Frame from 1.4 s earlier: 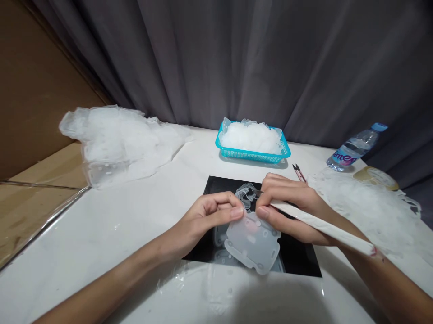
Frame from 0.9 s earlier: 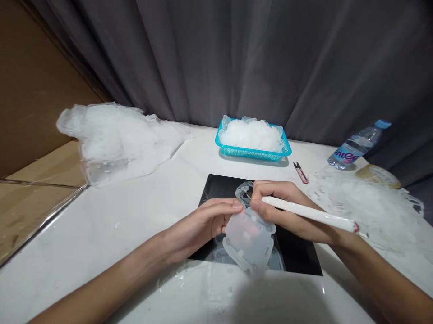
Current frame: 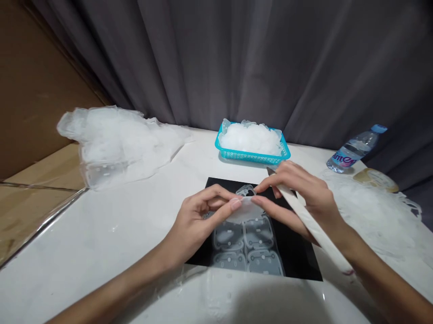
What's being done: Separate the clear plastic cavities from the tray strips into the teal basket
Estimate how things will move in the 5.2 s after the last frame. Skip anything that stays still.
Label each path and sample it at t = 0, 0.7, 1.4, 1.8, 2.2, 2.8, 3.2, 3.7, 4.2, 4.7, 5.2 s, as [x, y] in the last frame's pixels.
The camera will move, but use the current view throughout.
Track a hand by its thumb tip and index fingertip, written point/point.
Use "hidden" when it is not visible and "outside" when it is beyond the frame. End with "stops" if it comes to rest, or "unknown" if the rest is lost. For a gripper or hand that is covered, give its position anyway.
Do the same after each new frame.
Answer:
clear plastic cavity piece: [244, 211] [242, 215] [242, 222] [241, 229] [241, 231] [244, 196] [235, 206] [239, 210] [241, 200] stops
white craft knife: [308, 221] [301, 234] [299, 239] [300, 244] [301, 245] [296, 242] [302, 240] [307, 233] [311, 239] [309, 237] [305, 244]
left hand: [240, 203]/[240, 208] [234, 222]/[247, 212] [237, 211]/[242, 211] [240, 211]/[244, 214] [244, 217]/[245, 220] [234, 217]/[237, 216] [240, 226]/[245, 224] [240, 225]/[243, 223] [237, 222]/[242, 221] [234, 221]/[244, 220] [238, 223]/[245, 221]
right hand: [257, 198]/[258, 192] [259, 210]/[251, 210] [258, 209]/[250, 210] [256, 209]/[251, 212] [258, 213]/[258, 221] [255, 206]/[249, 211] [247, 212]/[246, 220] [249, 211]/[248, 218] [247, 214]/[246, 220] [247, 210]/[244, 215] [247, 210]/[247, 217]

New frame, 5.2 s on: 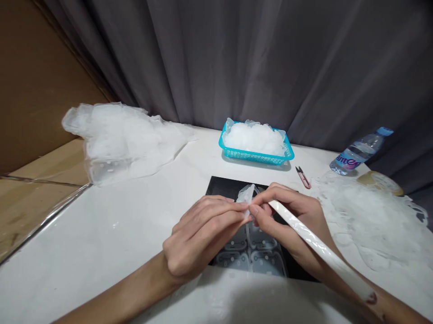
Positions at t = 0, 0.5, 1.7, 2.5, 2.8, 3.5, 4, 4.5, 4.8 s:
clear plastic cavity piece: [246, 198] [245, 198] [246, 198] [247, 199] [246, 210] [243, 223] [241, 217] [237, 207] [237, 208]
white craft knife: [315, 244] [311, 245] [311, 245] [312, 246] [315, 242] [313, 245] [321, 233] [262, 218] [262, 218]
left hand: [244, 222]/[253, 219] [244, 223]/[253, 218] [242, 222]/[252, 216] [244, 225]/[253, 218] [242, 216]/[248, 212] [247, 206]/[246, 215] [245, 202]/[245, 205] [241, 191]/[246, 201] [248, 201]/[249, 201]
right hand: [254, 209]/[253, 216] [254, 208]/[252, 213] [253, 208]/[252, 213] [255, 210]/[254, 216] [259, 211]/[260, 222] [262, 210]/[256, 212] [263, 199]/[264, 214] [275, 184]/[272, 177] [295, 172]/[301, 171]

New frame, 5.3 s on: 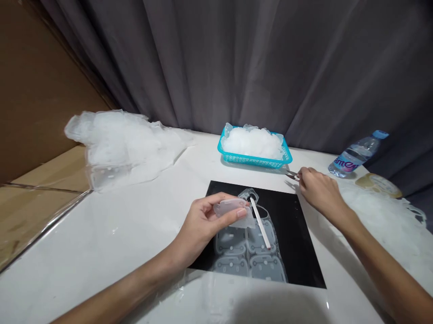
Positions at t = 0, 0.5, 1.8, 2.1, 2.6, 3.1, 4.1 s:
clear plastic cavity piece: [234, 213] [236, 220] [240, 224] stops
pink thread snips: [295, 176] hidden [251, 213] [252, 213] [253, 216] [255, 216] [256, 214]
left hand: [247, 211]/[247, 207] [247, 208]/[248, 212] [250, 212]/[252, 219] stops
right hand: [304, 177]/[301, 179] [274, 211]/[255, 197] [273, 216]/[254, 203] [274, 213]/[256, 202] [275, 217]/[255, 203] [275, 217]/[255, 205] [277, 214]/[257, 201]

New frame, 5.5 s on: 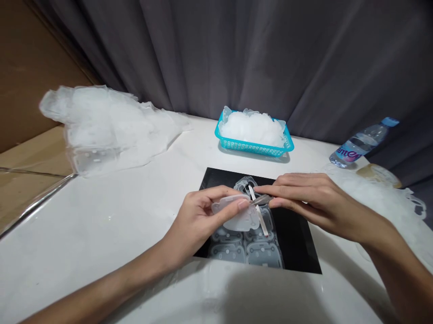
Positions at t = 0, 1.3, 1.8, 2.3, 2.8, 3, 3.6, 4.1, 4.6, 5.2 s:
clear plastic cavity piece: [237, 213] [241, 205] [243, 207] [244, 206] [243, 205] [243, 202] [247, 202] [244, 203] [242, 202] [238, 202]
pink thread snips: [264, 200] [275, 209] [278, 211] [277, 210] [268, 204] [270, 200] [274, 193] [270, 200] [270, 201] [267, 201]
left hand: [248, 203]/[250, 207] [248, 210]/[250, 207] [245, 212]/[252, 210] [245, 211]/[252, 211] [244, 206]/[245, 206] [237, 196]/[237, 197] [237, 206]/[246, 203] stops
right hand: [276, 207]/[255, 193] [274, 198]/[260, 203] [278, 198]/[263, 206] [277, 199]/[264, 204] [263, 212]/[256, 199] [268, 202]/[263, 203] [272, 197]/[268, 196] [269, 204]/[262, 204] [270, 205]/[262, 205] [265, 208]/[255, 203]

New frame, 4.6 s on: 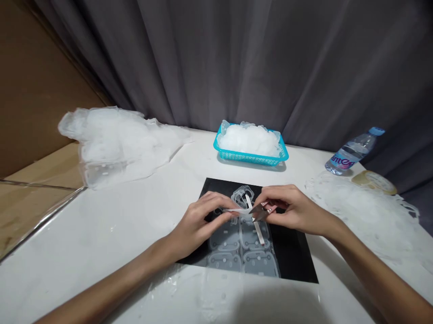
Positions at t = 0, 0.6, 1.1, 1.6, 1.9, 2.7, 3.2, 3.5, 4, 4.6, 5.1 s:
clear plastic cavity piece: [237, 212] [233, 212] [238, 214] [238, 213] [237, 215] [215, 177] [231, 132] hidden hidden hidden hidden
white craft knife: [255, 221] [255, 221] [255, 221] [255, 221] [255, 221] [255, 221] [255, 221] [255, 221] [255, 221] [260, 192] [262, 199]
pink thread snips: [264, 210] [261, 210] [269, 184] [289, 176] [289, 173] [286, 172] [285, 171] [284, 170] [287, 170] [295, 175] [295, 175]
left hand: [231, 215]/[239, 212] [234, 215]/[240, 213] [233, 210]/[240, 210] [231, 209]/[237, 210] [233, 211]/[238, 213] [213, 172]/[213, 178] [241, 140]/[232, 130] [223, 160]/[223, 155] [240, 206]/[235, 207] [239, 188]/[238, 190] [237, 217]/[243, 197]
right hand: [264, 213]/[256, 214] [259, 217]/[249, 212] [260, 194]/[258, 188] [288, 175]/[285, 179] [290, 175]/[289, 175] [286, 175]/[285, 175] [284, 174]/[282, 173] [284, 174]/[282, 172] [275, 180]/[277, 180] [262, 197]/[259, 202] [256, 208]/[259, 210]

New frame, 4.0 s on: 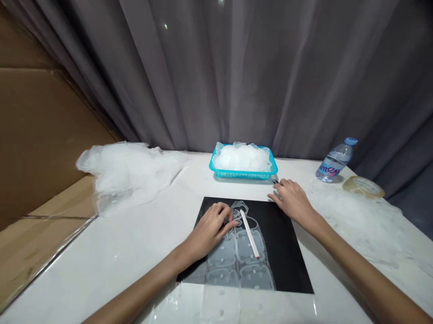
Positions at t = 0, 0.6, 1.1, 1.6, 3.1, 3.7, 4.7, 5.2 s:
white craft knife: [249, 232] [251, 207] [255, 213] [263, 202] [263, 193] [258, 198] [285, 228] [271, 208]
clear plastic tray strip: [237, 256] [236, 253] [236, 255] [236, 248] [239, 237] stops
left hand: [236, 221]/[232, 223] [233, 205]/[233, 206] [233, 232]/[239, 213] [219, 208]/[230, 204] [232, 194]/[230, 192] [244, 201]/[243, 203] [259, 245]/[261, 213] [261, 246]/[260, 214]
right hand: [269, 193]/[272, 193] [256, 211]/[254, 216] [252, 222]/[255, 224] [263, 204]/[263, 202] [259, 196]/[260, 195] [267, 201]/[258, 199] [262, 234]/[264, 233] [265, 223]/[279, 185]

